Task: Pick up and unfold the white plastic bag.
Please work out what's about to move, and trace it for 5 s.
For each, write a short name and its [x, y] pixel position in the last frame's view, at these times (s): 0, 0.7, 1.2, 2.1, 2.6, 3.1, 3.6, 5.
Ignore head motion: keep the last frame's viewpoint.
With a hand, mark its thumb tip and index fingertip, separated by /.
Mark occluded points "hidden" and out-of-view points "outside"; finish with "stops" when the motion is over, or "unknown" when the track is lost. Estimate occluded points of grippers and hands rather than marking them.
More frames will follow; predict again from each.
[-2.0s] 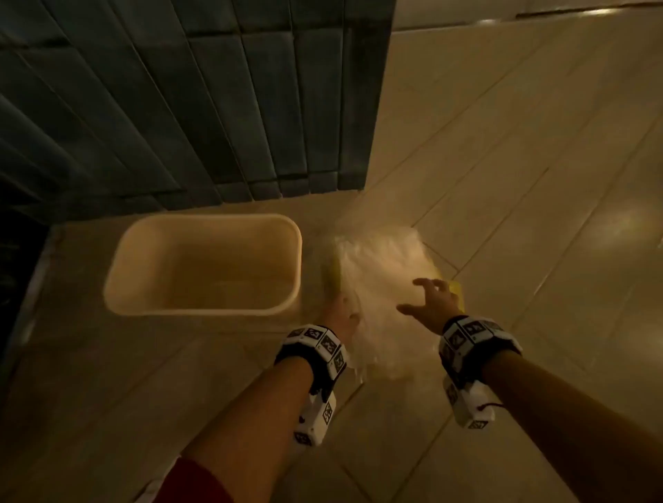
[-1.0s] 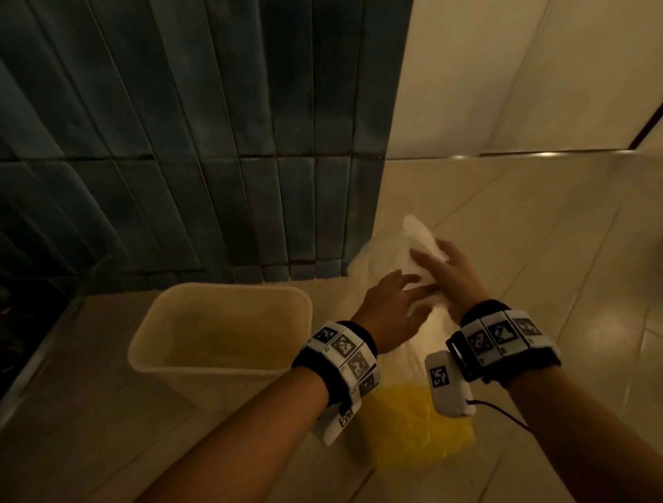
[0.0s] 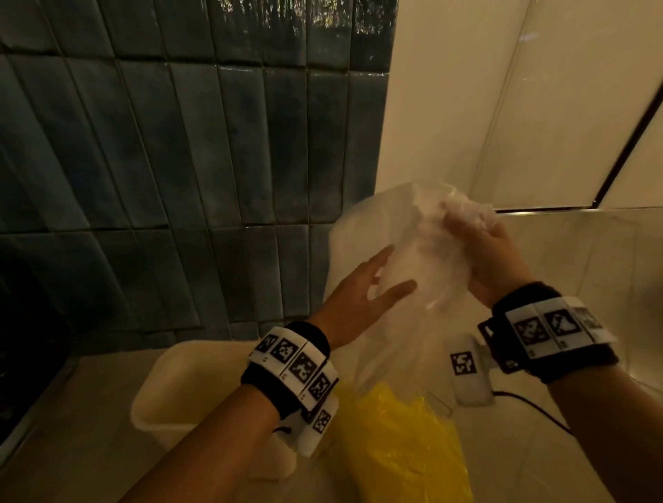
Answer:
translucent white plastic bag: [404, 285] [379, 258] [382, 298] [337, 286] [305, 283] [260, 326] [244, 338] [298, 164]
left hand: [414, 281]/[394, 242] [360, 242]/[361, 250] [291, 208]/[295, 216] [281, 180]/[286, 192] [207, 155]/[227, 175] [59, 176]/[71, 179] [181, 155]/[201, 181] [228, 236]/[178, 152]
right hand: [446, 213]/[435, 207] [353, 295]/[377, 222] [474, 205]/[460, 223] [348, 240]/[373, 166] [359, 187]/[362, 183] [399, 413]/[377, 402] [310, 260]/[300, 209] outside

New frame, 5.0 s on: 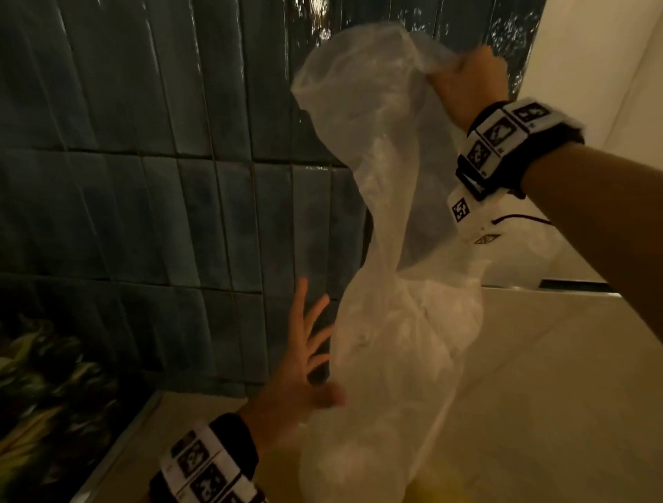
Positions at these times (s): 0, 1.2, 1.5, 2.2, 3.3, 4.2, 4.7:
translucent white plastic bag: [399, 270] [353, 249] [332, 306] [369, 392] [371, 355] [346, 350] [359, 365]
left hand: [357, 387]/[309, 279] [209, 318]/[195, 308] [301, 137]/[313, 176] [279, 196]/[286, 205] [226, 343]/[234, 267] [190, 278]/[194, 284] [156, 268]/[184, 305]
right hand: [430, 63]/[439, 83] [405, 122]/[409, 125] [347, 237]/[360, 196] outside [511, 336]/[511, 220] [514, 282]/[515, 307] [547, 255]/[510, 295]

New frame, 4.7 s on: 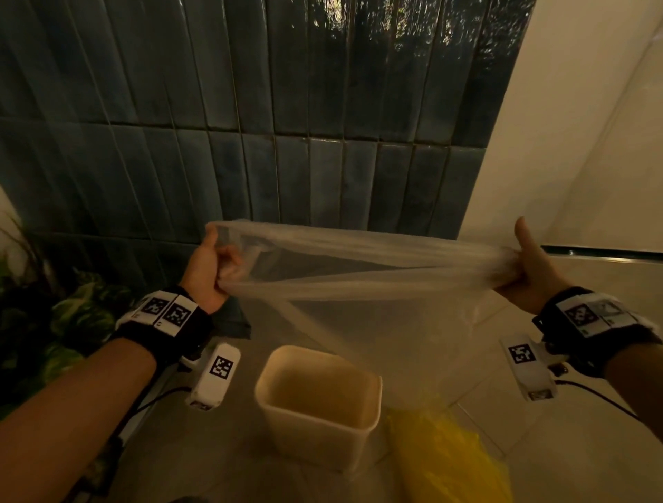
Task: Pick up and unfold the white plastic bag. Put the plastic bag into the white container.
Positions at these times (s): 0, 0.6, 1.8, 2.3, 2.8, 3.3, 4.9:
translucent white plastic bag: [368, 296] [364, 291] [360, 274] [364, 210] [379, 206] [378, 147] [310, 228]
left hand: [213, 224]/[238, 252] [322, 262]/[319, 176] [340, 187]/[335, 184] [277, 78]/[275, 65] [297, 55]/[294, 44] [190, 93]/[202, 95] [309, 366]/[306, 325]
right hand: [513, 215]/[484, 246] [468, 240]/[453, 241] [368, 338]/[353, 277] [425, 285]/[447, 201] unknown

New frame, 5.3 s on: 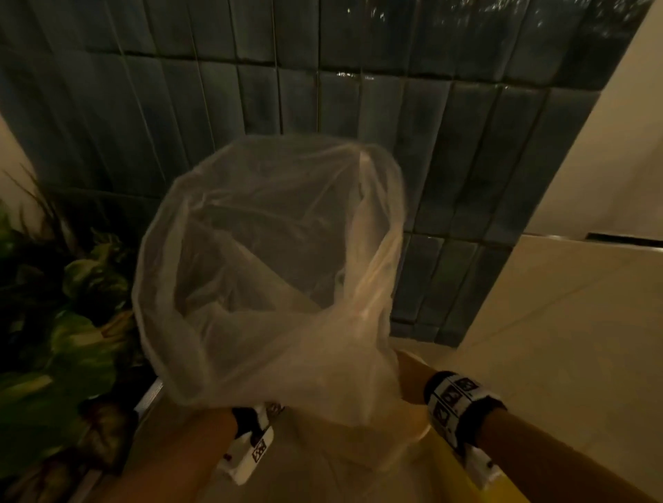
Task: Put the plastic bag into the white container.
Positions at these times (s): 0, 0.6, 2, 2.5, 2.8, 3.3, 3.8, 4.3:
translucent white plastic bag: [340, 229] [305, 294] [338, 347] [353, 348] [357, 402] [360, 387] [358, 402] [358, 403]

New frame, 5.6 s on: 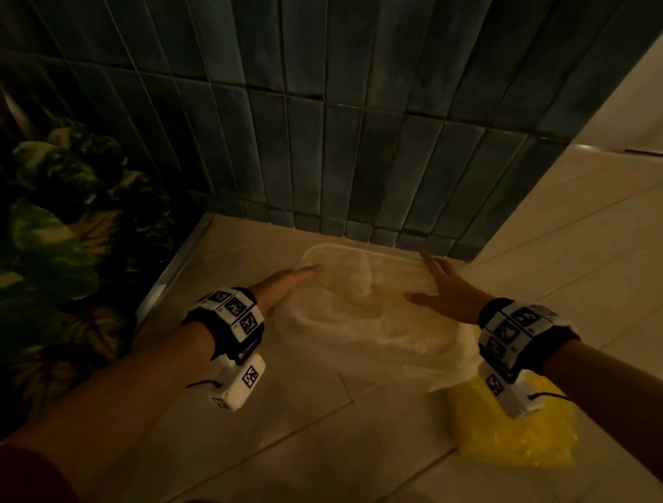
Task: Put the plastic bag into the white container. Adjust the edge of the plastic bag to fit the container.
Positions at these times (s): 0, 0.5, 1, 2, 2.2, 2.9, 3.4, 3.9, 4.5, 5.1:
translucent white plastic bag: [373, 316] [387, 324] [396, 319] [409, 319] [396, 321] [380, 317] [374, 314] stops
left hand: [328, 263]/[319, 274] [322, 310]/[321, 251] [344, 329]/[317, 249] [394, 300]/[395, 278] [438, 357]/[425, 319] [299, 257]/[287, 253] [261, 307]/[257, 313] [264, 271]/[273, 281] [271, 292]/[271, 290] [256, 321]/[261, 283]
right hand: [404, 295]/[422, 251] [358, 314]/[339, 295] [343, 328]/[327, 312] [445, 302]/[451, 258] [436, 316]/[458, 276] [487, 322]/[495, 314] [485, 338]/[481, 339] [474, 318]/[461, 325] [470, 323]/[461, 334] [489, 351]/[486, 323]

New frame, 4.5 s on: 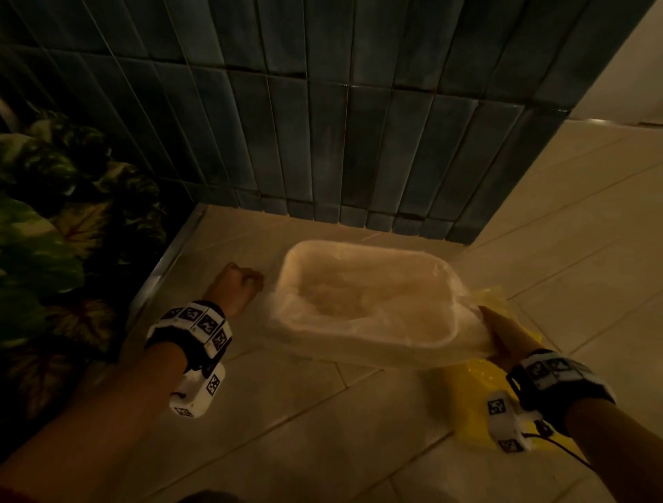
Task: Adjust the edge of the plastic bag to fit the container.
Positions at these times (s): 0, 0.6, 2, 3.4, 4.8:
left hand: [259, 280]/[260, 279] [245, 310]/[250, 272] [233, 296]/[235, 301] [220, 279]/[237, 302] [244, 301]/[257, 312]
right hand: [464, 307]/[456, 318] [485, 334]/[481, 307] [479, 334]/[478, 333] [504, 302]/[480, 307] [466, 314]/[453, 313]

